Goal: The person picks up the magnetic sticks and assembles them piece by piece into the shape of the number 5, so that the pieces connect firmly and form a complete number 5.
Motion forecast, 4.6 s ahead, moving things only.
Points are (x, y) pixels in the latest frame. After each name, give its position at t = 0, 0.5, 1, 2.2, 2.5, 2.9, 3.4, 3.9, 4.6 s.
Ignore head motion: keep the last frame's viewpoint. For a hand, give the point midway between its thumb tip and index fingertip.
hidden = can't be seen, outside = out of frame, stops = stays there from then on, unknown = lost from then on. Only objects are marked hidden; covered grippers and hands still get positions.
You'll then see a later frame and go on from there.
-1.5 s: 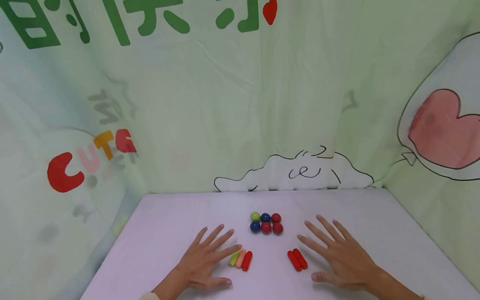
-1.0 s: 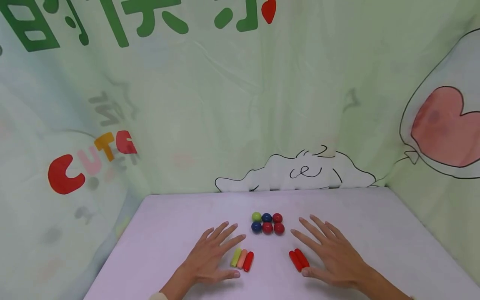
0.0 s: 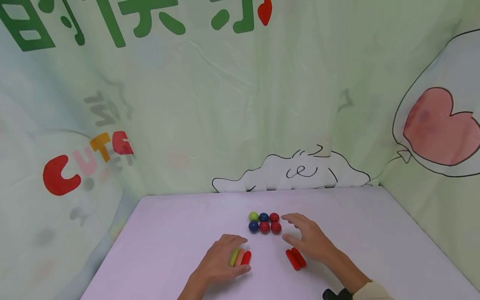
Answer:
red magnetic ball: (276, 227) (276, 227) (276, 228) (279, 229) (279, 232) (280, 237) (279, 243) (279, 247) (279, 248)
left hand: (261, 253) (265, 259) stops
right hand: (293, 226) (285, 227) (284, 230) (286, 230) (286, 233) (287, 238) (285, 243) (285, 248) (285, 248)

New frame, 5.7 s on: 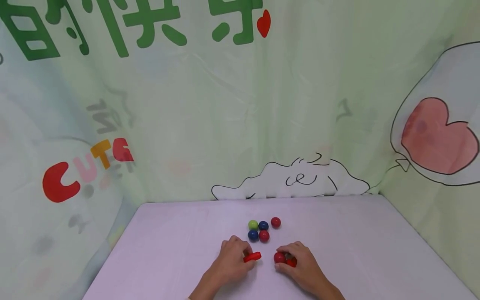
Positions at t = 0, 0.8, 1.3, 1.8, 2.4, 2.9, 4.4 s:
red magnetic stick: (252, 257) (263, 257) stops
left hand: (265, 260) (275, 258) (276, 259) (274, 255) (271, 234) (277, 235) (277, 239)

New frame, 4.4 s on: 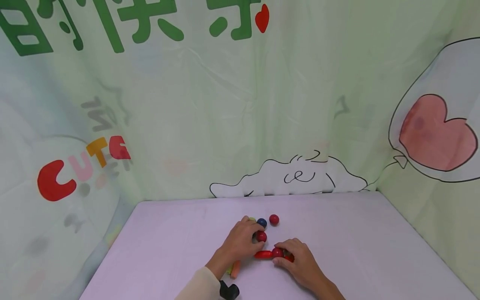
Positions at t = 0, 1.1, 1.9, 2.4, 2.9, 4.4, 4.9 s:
red magnetic ball: (261, 237) (248, 246) (249, 252) stops
pink magnetic stick: (235, 269) (235, 269) (235, 269) (235, 269) (235, 269) (243, 268) (248, 267)
left hand: (276, 236) (263, 246) (264, 251) (264, 252) (258, 254) (259, 267) (260, 266)

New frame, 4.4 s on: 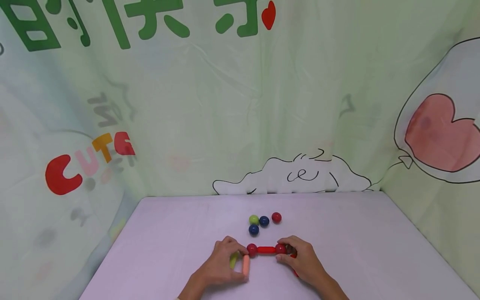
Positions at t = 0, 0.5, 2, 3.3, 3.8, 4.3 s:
blue magnetic ball: (253, 230) (253, 230) (253, 230) (256, 231) (261, 233) (268, 237)
left hand: (261, 264) (263, 264) (265, 247) stops
right hand: (287, 249) (286, 249) (284, 233) (264, 233) (267, 234) (275, 237)

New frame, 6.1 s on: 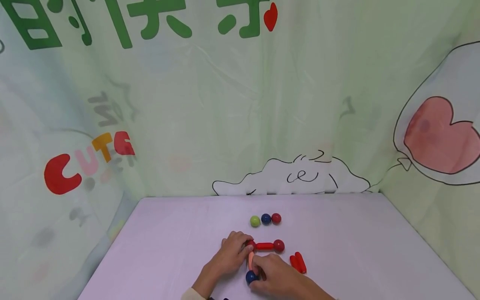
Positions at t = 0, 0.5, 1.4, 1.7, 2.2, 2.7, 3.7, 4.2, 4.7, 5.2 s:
red magnetic stick: (294, 263) (294, 263) (293, 261) (293, 260) (292, 264) (286, 267) (269, 272) stops
left hand: (265, 244) (265, 241) (268, 259) stops
right hand: (261, 281) (264, 278) (291, 265) (296, 259) (299, 267) (292, 269) (277, 273) (277, 275) (278, 275) (284, 250)

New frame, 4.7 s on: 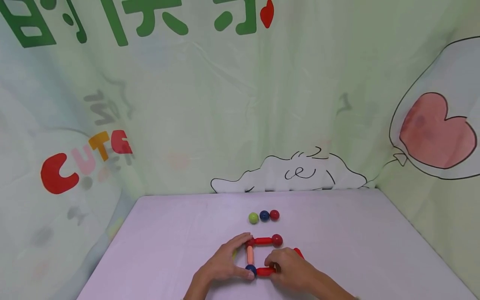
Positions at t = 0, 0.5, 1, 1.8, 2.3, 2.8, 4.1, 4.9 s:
red magnetic ball: (275, 215) (275, 215) (275, 215) (275, 216) (276, 218) (279, 220) (286, 262) (282, 271)
right hand: (277, 271) (282, 246) (287, 220) (288, 216) (286, 220) (290, 223) (294, 264) (290, 272)

